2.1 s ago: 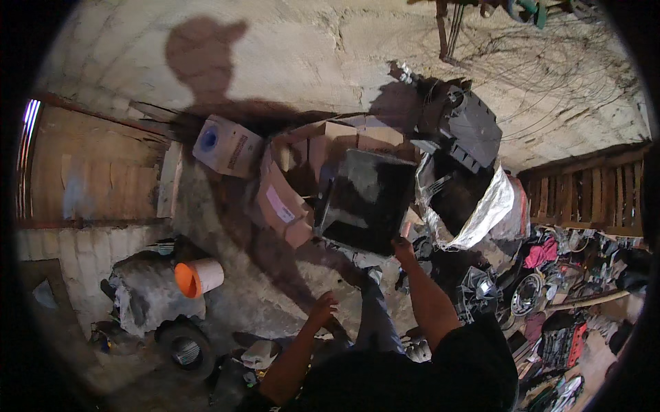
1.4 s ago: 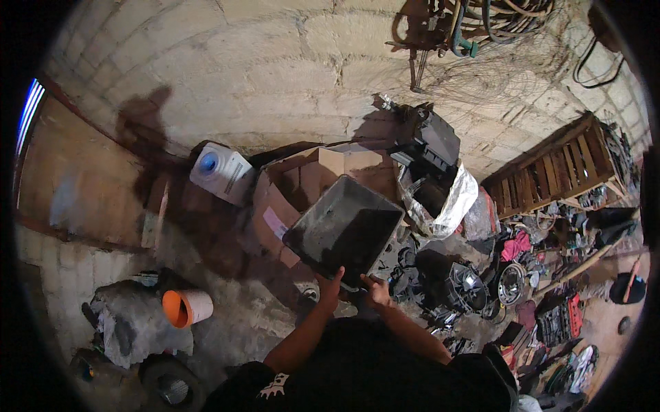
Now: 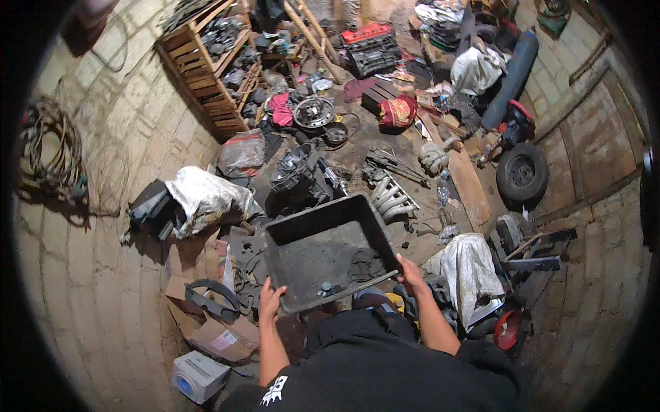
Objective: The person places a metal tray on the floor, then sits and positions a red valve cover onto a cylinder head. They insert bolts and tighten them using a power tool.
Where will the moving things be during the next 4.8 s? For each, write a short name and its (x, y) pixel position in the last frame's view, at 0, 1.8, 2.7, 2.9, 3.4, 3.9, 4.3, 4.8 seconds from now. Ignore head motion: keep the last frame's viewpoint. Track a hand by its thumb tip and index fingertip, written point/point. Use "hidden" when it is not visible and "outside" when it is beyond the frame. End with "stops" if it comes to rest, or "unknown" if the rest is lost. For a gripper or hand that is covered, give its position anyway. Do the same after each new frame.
dark rectangular metal tray: (330, 252) (393, 81) (422, 54) (414, 49) (361, 27) (332, 41) (328, 53) (324, 59)
left hand: (285, 288)/(274, 276) (321, 106)/(325, 109) (395, 48)/(394, 55) (390, 46)/(387, 53) (348, 43)/(346, 54) (350, 55)/(350, 65) (359, 61)/(357, 70) (362, 61)/(358, 72)
right hand: (398, 255)/(391, 261) (437, 118)/(435, 120) (459, 60)/(459, 61) (449, 52)/(450, 53) (401, 23)/(397, 22) (351, 14)/(346, 17) (330, 26)/(324, 29) (319, 33)/(315, 37)

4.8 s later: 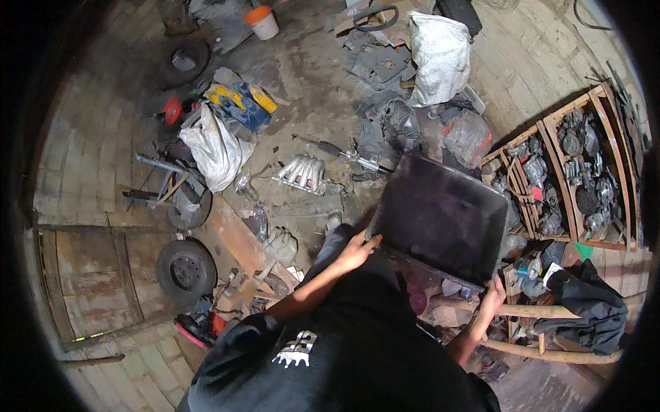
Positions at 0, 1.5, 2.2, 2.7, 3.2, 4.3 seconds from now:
dark rectangular metal tray: (441, 219) (356, 157) (312, 186) (334, 222) (341, 219) (334, 211)
left hand: (378, 236)/(379, 226) (281, 191)/(282, 184) (257, 198)/(256, 199) (291, 243)/(289, 241) (311, 237)/(308, 232) (308, 242)/(305, 235)
right hand: (488, 281)/(489, 271) (413, 215)/(418, 210) (351, 227)/(357, 225) (379, 250)/(387, 246) (381, 240)/(385, 240) (396, 229)/(403, 229)

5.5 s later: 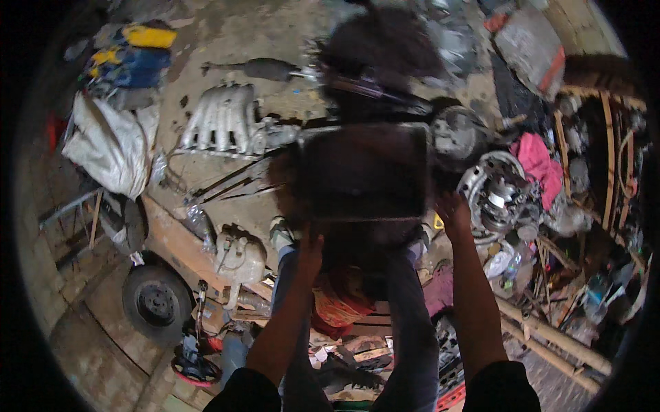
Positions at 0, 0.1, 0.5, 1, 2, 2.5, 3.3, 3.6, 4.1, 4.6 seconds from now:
aluminium intake manifold with red rail: (225, 122) (225, 122) (225, 122) (245, 121) (242, 123) (209, 175) (350, 215) (368, 201) (369, 170) (369, 156)
left hand: (323, 238)/(310, 222) (321, 244)/(308, 230) (287, 249)/(279, 237) (228, 161)/(220, 152) (210, 154)/(209, 147) (170, 200)/(168, 191) (298, 235)/(293, 220) (315, 211)/(313, 200) (329, 194)/(315, 157) (328, 184)/(321, 141)
right hand: (452, 197)/(453, 187) (449, 202)/(446, 196) (361, 192)/(363, 175) (269, 152)/(269, 122) (276, 159)/(271, 128) (227, 193)/(229, 166) (410, 253)/(418, 221) (415, 218)/(429, 192) (407, 180)/(425, 159) (429, 135)/(434, 128)

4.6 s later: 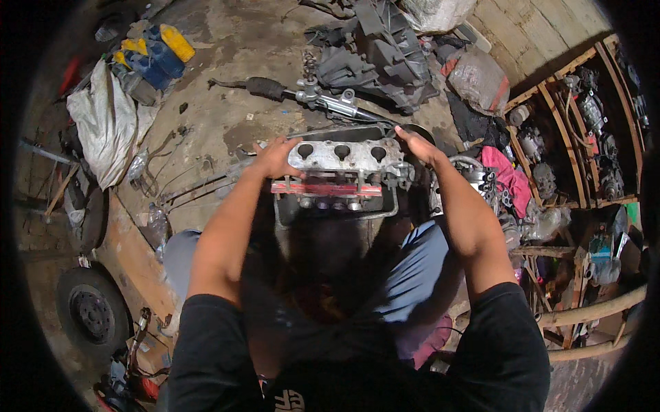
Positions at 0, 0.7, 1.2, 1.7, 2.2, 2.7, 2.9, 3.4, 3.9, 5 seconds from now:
aluminium intake manifold with red rail: (338, 173) (334, 167) (338, 162) (338, 159) (332, 162) (334, 165) (333, 166) (335, 162) (330, 166) (332, 172)
left hand: (299, 182)/(296, 142) (305, 160)/(305, 125) (311, 144)/(306, 119) (307, 132)/(298, 117) (286, 175)/(286, 173) (299, 174)/(300, 176) (300, 178)/(301, 180) (307, 169)/(298, 186) (302, 177)/(292, 190) (279, 172)/(269, 176)
right hand: (391, 128)/(396, 137) (392, 145)/(394, 137) (387, 147)/(392, 133) (388, 145)/(392, 130) (398, 163)/(402, 164) (360, 182)/(367, 179) (357, 182)/(369, 182) (362, 179)/(375, 186) (360, 183)/(374, 188) (376, 181)/(391, 177)

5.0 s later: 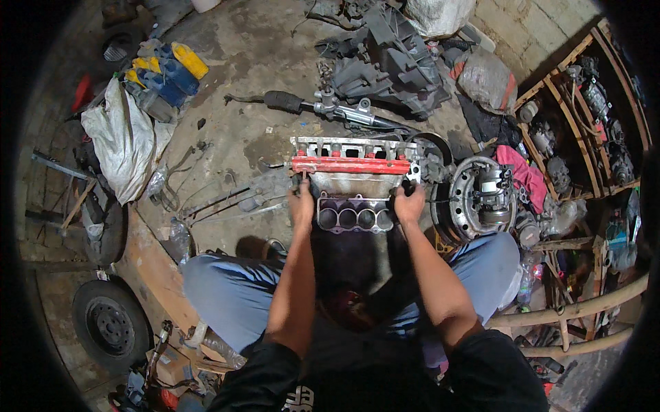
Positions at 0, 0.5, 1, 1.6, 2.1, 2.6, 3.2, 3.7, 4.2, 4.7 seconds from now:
aluminium intake manifold with red rail: (353, 179) (348, 182) (347, 184) (353, 191) (350, 195) (350, 193) (343, 187) (342, 181) (344, 185) (345, 186)
left hand: (300, 182)/(290, 187) (295, 158)/(290, 157) (296, 162)/(292, 162) (301, 175)/(296, 176) (288, 185)/(291, 173) (300, 195)/(302, 189) (285, 198)/(296, 198) (283, 187)/(293, 189) stops
right hand: (397, 186)/(411, 180) (388, 172)/(400, 161) (388, 174)/(402, 164) (398, 197)/(404, 160) (407, 200)/(407, 177) (400, 196)/(402, 176) (392, 189)/(391, 163) (391, 188)/(386, 173) stops

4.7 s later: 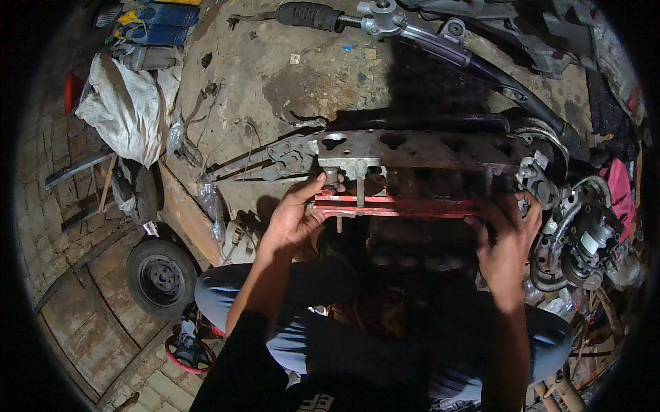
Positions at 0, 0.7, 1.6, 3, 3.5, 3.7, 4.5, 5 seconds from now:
aluminium intake manifold with red rail: (410, 196) (409, 188) (404, 175) (424, 179) (441, 184) (419, 179) stops
plastic bottle with blue-grey cap: hidden hidden hidden (576, 311) (576, 311) (576, 311) (575, 304) (588, 379)
left hand: (317, 174)/(334, 180) (315, 160)/(330, 165) (318, 151)/(336, 158) (503, 192)/(510, 180) (506, 259)/(506, 243) (484, 274)/(489, 257) (511, 315)/(532, 305) (481, 324)/(507, 310)
right hand: (480, 222)/(483, 199) (472, 215)/(477, 192) (466, 206)/(476, 186) unknown

